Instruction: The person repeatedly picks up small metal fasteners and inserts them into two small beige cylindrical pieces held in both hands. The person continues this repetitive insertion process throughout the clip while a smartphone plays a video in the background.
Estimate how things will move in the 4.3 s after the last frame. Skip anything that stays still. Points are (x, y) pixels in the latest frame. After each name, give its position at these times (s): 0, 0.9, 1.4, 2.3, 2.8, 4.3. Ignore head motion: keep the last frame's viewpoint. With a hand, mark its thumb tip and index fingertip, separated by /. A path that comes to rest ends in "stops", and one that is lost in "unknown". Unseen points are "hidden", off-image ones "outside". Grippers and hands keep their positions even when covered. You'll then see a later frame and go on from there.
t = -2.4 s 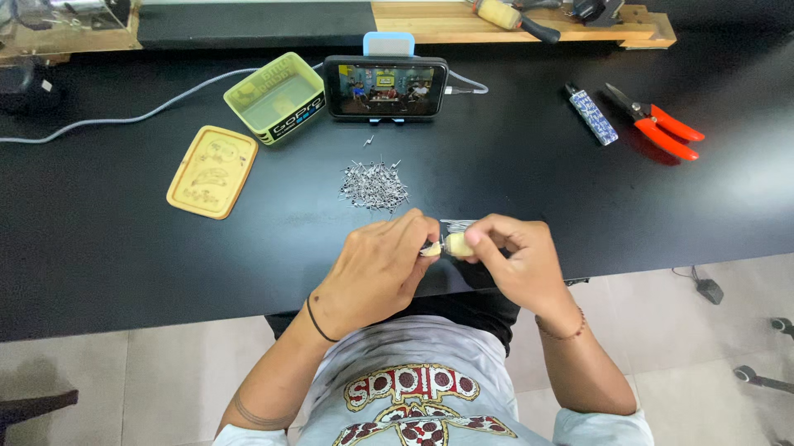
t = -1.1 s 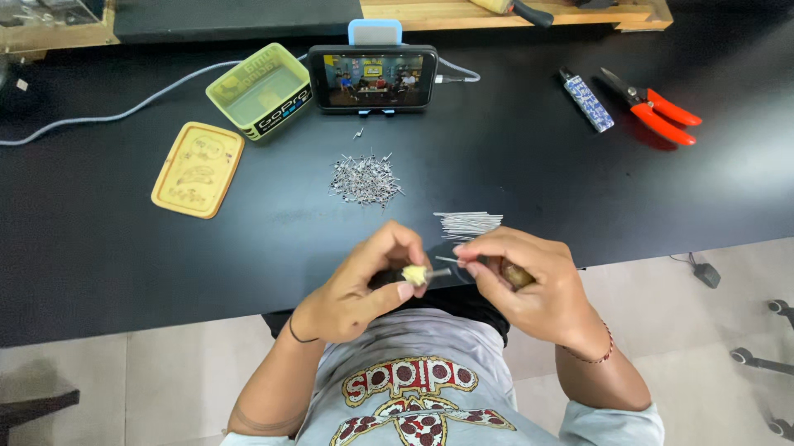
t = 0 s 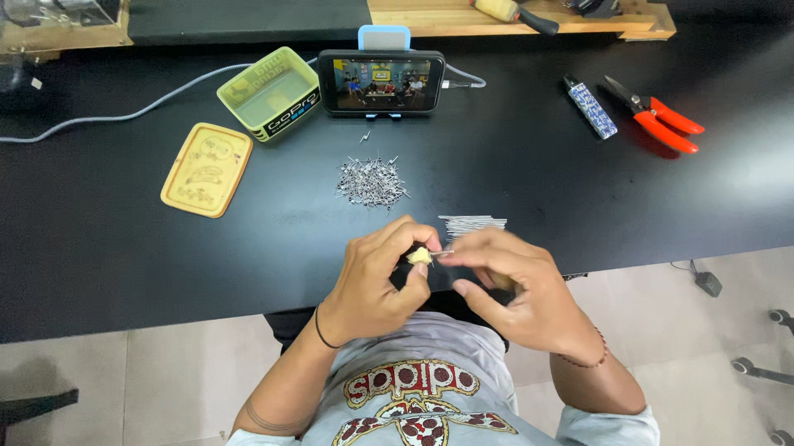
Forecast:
short silver wire: (434, 260) (439, 265) (441, 268) (439, 247) (436, 231) (439, 244)
left hand: (428, 262)/(438, 249) (438, 265)/(439, 251) (426, 259)/(449, 239) (428, 264)/(431, 207) (438, 265)/(434, 200) (430, 252)/(431, 236)
right hand: (459, 280)/(441, 263) (460, 261)/(460, 243) (459, 260)/(464, 239) (467, 248)/(463, 226) (463, 239)/(464, 241) (468, 237)/(464, 236)

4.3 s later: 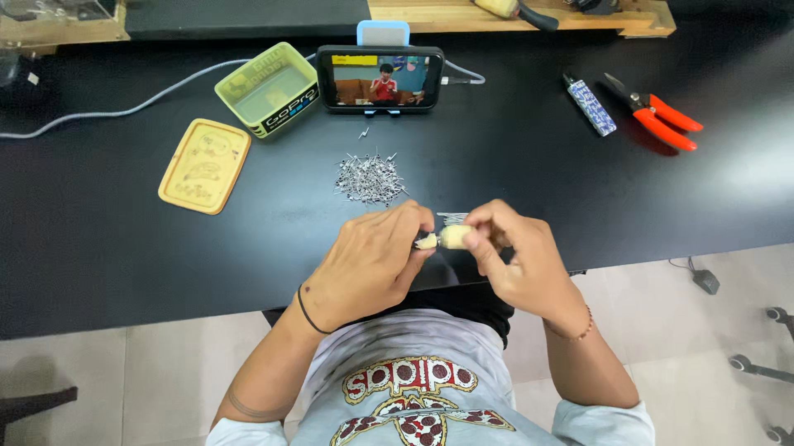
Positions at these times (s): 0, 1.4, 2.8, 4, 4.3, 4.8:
black-handled tool with beige tip and metal rod: (426, 242) (368, 178) (427, 293) (412, 255) (414, 254) (421, 254)
wooden-handled tool with rounded beige head: (458, 237) hidden (507, 280) (481, 259) (472, 241) (454, 250)
short silver wire: hidden hidden (442, 295) (438, 261) stops
left hand: (429, 248)/(430, 232) (351, 196)/(357, 174) (432, 299)/(437, 289) (428, 267)/(434, 243) (427, 264)/(431, 246) (432, 261)/(437, 249)
right hand: (467, 233)/(464, 232) (489, 242)/(487, 242) (472, 265)/(451, 278) (472, 270)/(446, 251) (472, 255)/(479, 229) (458, 260)/(459, 236)

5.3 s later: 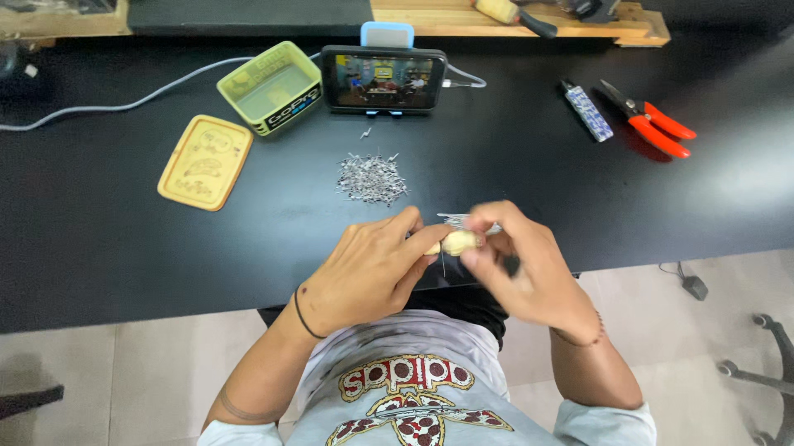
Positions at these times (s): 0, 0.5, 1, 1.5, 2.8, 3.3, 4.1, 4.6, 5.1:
black-handled tool with beige tip and metal rod: (433, 249) (429, 246) (428, 244) (426, 245) (408, 223) (373, 182) (437, 293) (435, 286) (421, 253)
wooden-handled tool with rounded beige head: (462, 243) (459, 241) (457, 239) (461, 240) (498, 221) hidden hidden (523, 276) (486, 259)
short silver wire: (443, 261) (439, 252) (437, 248) (440, 241) hidden hidden hidden hidden hidden
short silver wire: hidden hidden hidden hidden hidden hidden (450, 295) (451, 284) (446, 262)
left hand: (427, 257)/(449, 236) (428, 254)/(443, 236) (428, 251)/(441, 236) (428, 261)/(424, 236) (413, 240)/(407, 206) (381, 194)/(371, 172) (440, 298)/(446, 286) (440, 293)/(446, 279) (430, 259)/(441, 246)
right hand: (468, 245)/(465, 230) (459, 255)/(465, 233) (463, 250)/(464, 231) (460, 242)/(458, 225) (498, 228)/(488, 209) (487, 231)/(485, 233) (478, 259)/(459, 273) (481, 258)/(461, 272) (489, 269)/(463, 255)

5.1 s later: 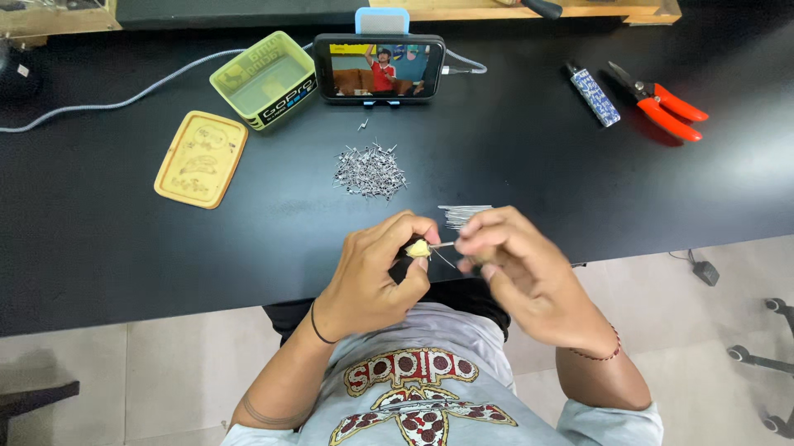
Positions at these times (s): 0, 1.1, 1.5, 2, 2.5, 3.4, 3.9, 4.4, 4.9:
black-handled tool with beige tip and metal rod: (417, 249) (441, 256) (427, 247) (435, 245) (428, 240) (363, 181) (416, 277) (427, 286) (412, 252)
wooden-handled tool with rounded beige head: (484, 254) (465, 251) (458, 244) (459, 240) (456, 236) (496, 254) (523, 267) (513, 269) (502, 272)
short silver wire: (443, 258) (443, 234) (438, 245) (438, 239) (438, 235) hidden hidden hidden hidden
short silver wire: hidden hidden hidden hidden hidden hidden (456, 255) (443, 281) (433, 256)
left hand: (427, 255)/(437, 242) (429, 264)/(457, 240) (432, 252)/(434, 242) (428, 248)/(452, 230) (430, 236)/(420, 237) (365, 195)/(364, 170) (419, 289)/(425, 267) (431, 293)/(436, 279) (424, 256)/(433, 242)
right hand: (488, 264)/(460, 250) (473, 217)/(477, 270) (467, 214)/(474, 260) (464, 204)/(469, 259) (465, 209)/(465, 254) (487, 230)/(487, 234) (480, 256)/(466, 255) (466, 257)/(451, 271) (460, 266)/(441, 267)

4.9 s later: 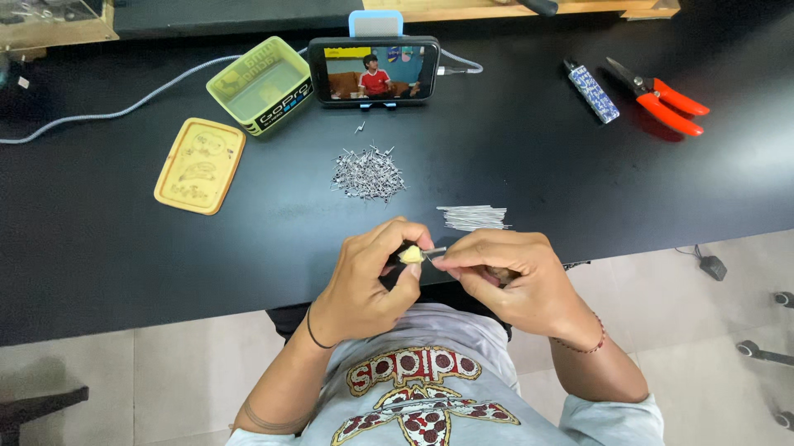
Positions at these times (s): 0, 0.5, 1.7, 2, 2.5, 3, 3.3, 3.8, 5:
black-handled tool with beige tip and metal rod: (409, 255) (409, 258) (428, 255) (436, 260) (432, 252) (434, 251) (421, 241) (420, 247) (394, 257)
wooden-handled tool with rounded beige head: (500, 274) hidden (459, 247) (462, 253) (457, 246) (459, 245) (451, 235) (455, 239) (521, 253)
short silver wire: (431, 259) (429, 262) (443, 273) (440, 229) (436, 228) (435, 240) (434, 246) (434, 239) (407, 181)
left hand: (421, 259)/(430, 245) (416, 267)/(425, 254) (438, 268)/(438, 243) (429, 263)/(453, 242) (427, 259)/(451, 240) (428, 253)/(454, 234) (424, 246)/(429, 231) (421, 259)/(420, 235) (400, 270)/(401, 244)
right hand: (458, 268)/(438, 270) (457, 272)/(440, 278) (461, 240)/(473, 248) (464, 216)/(479, 273) (467, 211)/(474, 267) (466, 212)/(466, 258) (463, 243)/(463, 229) (462, 240)/(459, 222) (485, 250)/(476, 243)

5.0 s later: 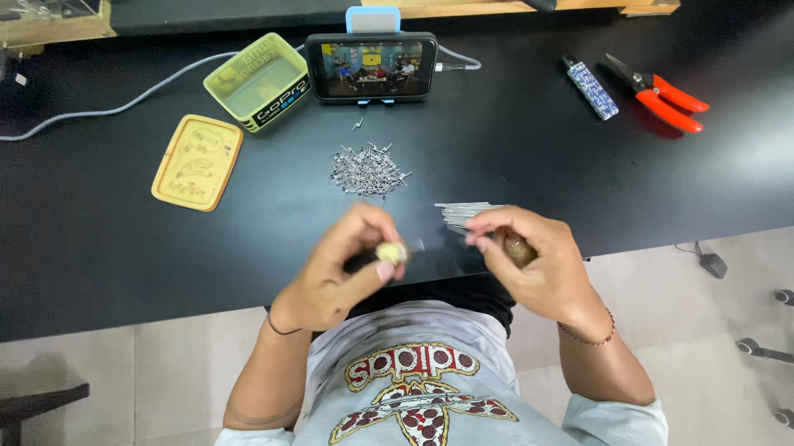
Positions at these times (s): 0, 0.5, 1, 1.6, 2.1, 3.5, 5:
black-handled tool with beige tip and metal rod: (390, 253) (416, 290) (410, 265) (404, 249) (414, 246) (422, 243) (362, 191)
wooden-handled tool with rounded beige head: (517, 249) hidden hidden (457, 236) (444, 240) (446, 234) hidden
short silver wire: (459, 230) (433, 284) (428, 265) (425, 251) hidden (428, 244) hidden
left hand: (395, 265)/(396, 239) (420, 297)/(427, 283) (415, 276)/(424, 261) (420, 256)/(422, 242) (427, 253)/(427, 244) (417, 247)/(439, 228) (384, 214)/(360, 185)
right hand: (482, 246)/(472, 239) (462, 260)/(442, 274) (454, 266)/(435, 270) (458, 254)/(460, 223) (447, 250)/(445, 233) (458, 223)/(446, 213) (485, 228)/(483, 229)

